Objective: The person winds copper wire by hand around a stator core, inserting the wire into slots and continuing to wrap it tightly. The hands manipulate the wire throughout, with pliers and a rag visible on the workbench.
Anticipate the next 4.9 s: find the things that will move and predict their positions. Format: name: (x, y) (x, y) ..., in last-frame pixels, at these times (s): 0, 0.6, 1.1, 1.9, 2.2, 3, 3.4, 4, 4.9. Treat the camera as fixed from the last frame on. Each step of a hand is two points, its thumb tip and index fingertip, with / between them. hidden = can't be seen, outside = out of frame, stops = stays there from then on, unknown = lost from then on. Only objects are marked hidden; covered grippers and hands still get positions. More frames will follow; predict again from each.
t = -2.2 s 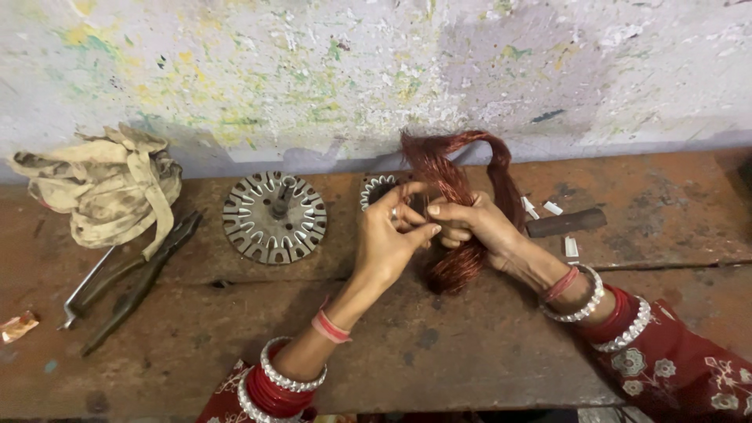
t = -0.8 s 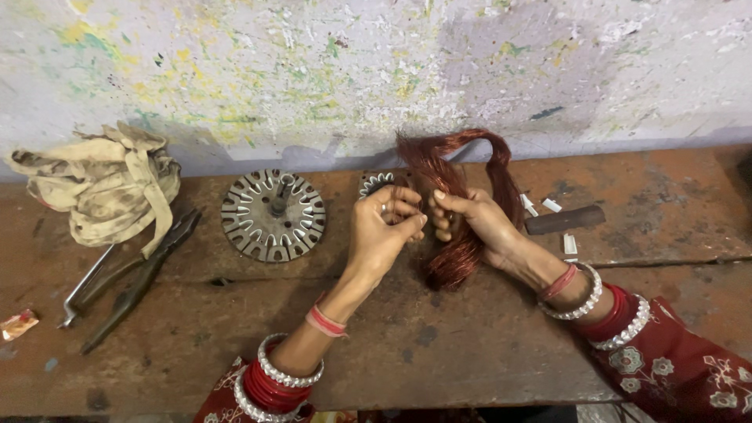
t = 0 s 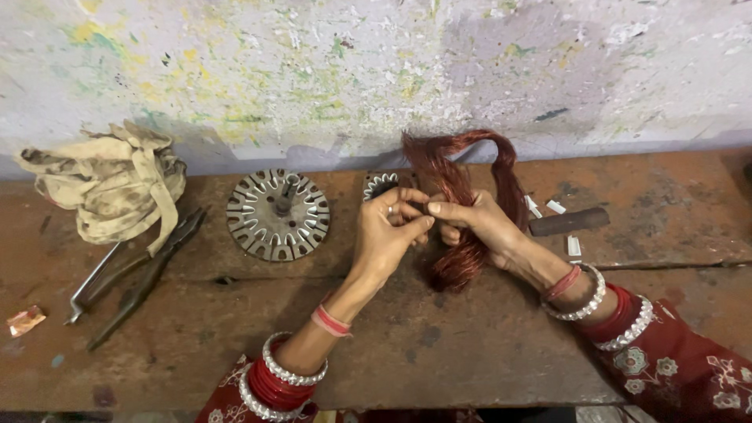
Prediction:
left hand: (430, 218)/(428, 202) (419, 214)/(422, 198) (433, 218)/(426, 201) (428, 218)/(426, 201) (428, 219)/(425, 198) (434, 225)/(427, 188) (438, 235)/(431, 191) (437, 235)/(432, 192) (434, 226)/(430, 202)
right hand: (434, 206)/(437, 212) (444, 193)/(439, 204) (444, 193)/(437, 203) (452, 186)/(446, 198) (450, 186)/(447, 201) (439, 201)/(447, 207) (448, 189)/(442, 198) (435, 205)/(432, 206) (452, 187)/(453, 200)

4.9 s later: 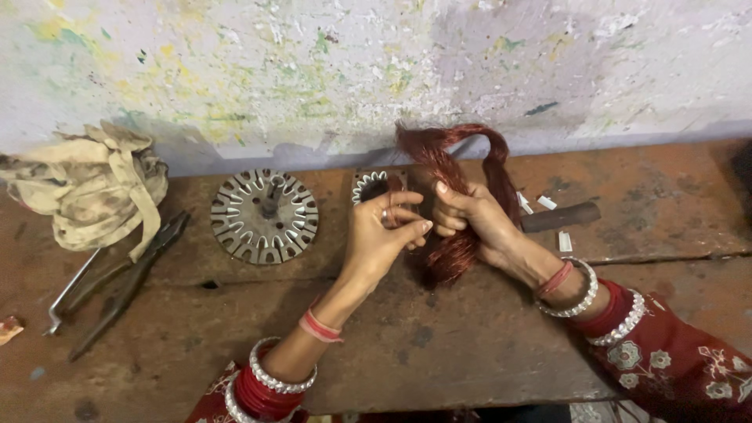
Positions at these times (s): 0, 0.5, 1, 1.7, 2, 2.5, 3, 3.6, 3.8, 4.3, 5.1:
left hand: (424, 225)/(419, 200) (422, 218)/(420, 207) (421, 220)/(422, 215) (427, 226)/(413, 181) (427, 228)/(412, 182) (404, 205)/(405, 198) (421, 219)/(421, 215) (426, 219)/(425, 219) (424, 217)/(425, 215) (421, 220)/(415, 200) (410, 206)/(410, 191)
right hand: (441, 185)/(442, 198) (447, 179)/(444, 188) (444, 181)/(446, 195) (426, 199)/(423, 203) (429, 195)/(428, 200) (442, 181)/(438, 193) (439, 179)/(441, 194) (429, 198)/(428, 201) (434, 185)/(438, 198) (437, 180)/(442, 196) (442, 185)/(435, 195)

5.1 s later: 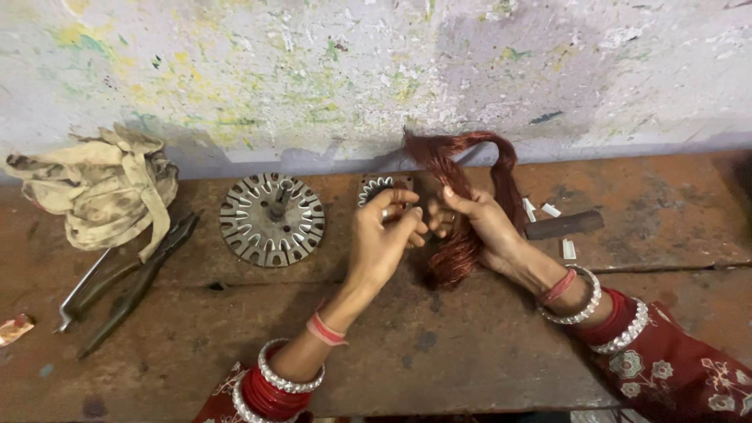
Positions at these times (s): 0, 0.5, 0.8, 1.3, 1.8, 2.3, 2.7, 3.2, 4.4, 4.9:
left hand: (417, 212)/(417, 197) (420, 211)/(421, 200) (432, 221)/(419, 188) (440, 226)/(424, 185) (430, 210)/(427, 201) (426, 211)/(432, 214) (423, 209)/(427, 206) (434, 222)/(435, 228) (421, 208)/(421, 206) (409, 205)/(415, 205)
right hand: (449, 192)/(441, 201) (448, 185)/(451, 201) (435, 195)/(438, 206) (434, 203)/(434, 206) (447, 184)/(440, 198) (446, 186)/(450, 205) (444, 191)/(440, 203) (435, 207)/(426, 208) (428, 214)/(430, 217) (460, 179)/(457, 192)

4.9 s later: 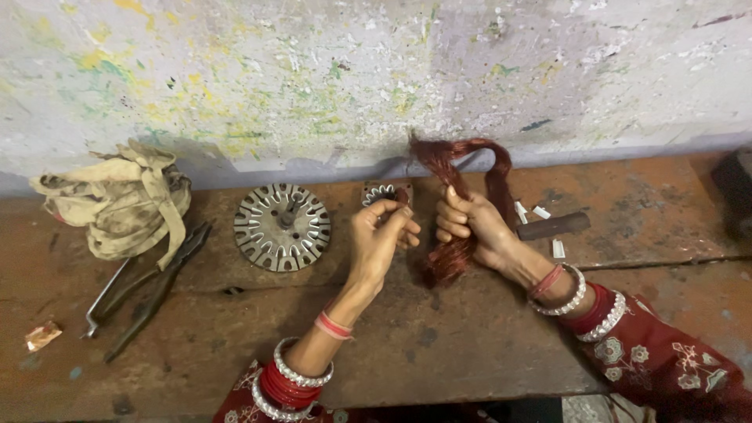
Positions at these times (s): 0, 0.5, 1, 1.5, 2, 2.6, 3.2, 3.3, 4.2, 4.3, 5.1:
left hand: (407, 212)/(412, 212) (413, 220)/(417, 212) (428, 228)/(419, 197) (419, 215)/(417, 204) (408, 219)/(411, 206) (411, 221)/(409, 206) (427, 224)/(418, 210) (428, 225)/(419, 211) (438, 232)/(426, 215) (434, 231)/(426, 218) (424, 227)/(428, 226)
right hand: (452, 187)/(450, 199) (440, 194)/(453, 206) (431, 210)/(426, 210) (433, 202)/(437, 210) (443, 192)/(440, 205) (447, 188)/(444, 204) (433, 204)/(432, 213) (431, 207)/(427, 212) (433, 207)/(432, 209) (434, 208)/(434, 210) (436, 197)/(425, 209)

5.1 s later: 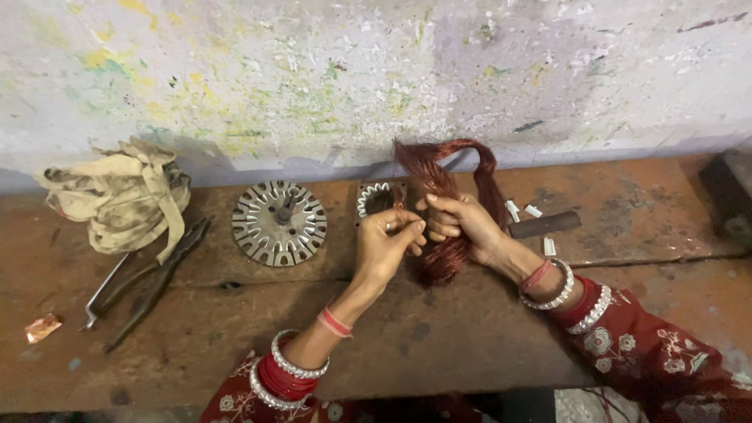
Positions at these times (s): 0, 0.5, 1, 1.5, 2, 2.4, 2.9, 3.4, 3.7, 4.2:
right hand: (432, 196)/(421, 207) (433, 195)/(440, 209) (444, 192)/(435, 202) (441, 188)/(436, 200) (441, 190)/(434, 204) (431, 201)/(433, 213) (429, 205)/(427, 212) (440, 192)/(436, 206) stops

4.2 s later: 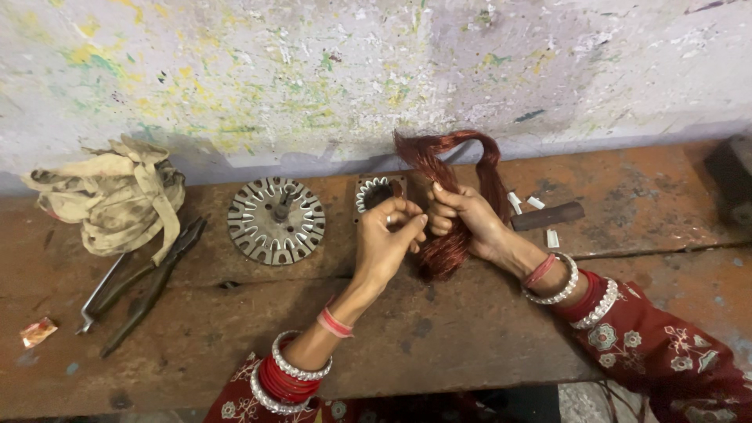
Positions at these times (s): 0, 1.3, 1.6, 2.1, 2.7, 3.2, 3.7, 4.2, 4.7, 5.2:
right hand: (437, 186)/(432, 198) (426, 202)/(424, 205) (428, 197)/(428, 203) (427, 202)/(427, 205) (432, 197)/(440, 206) (437, 190)/(438, 204) (439, 189)/(440, 202) (435, 187)/(451, 205) (427, 194)/(440, 207) (441, 182)/(434, 194)

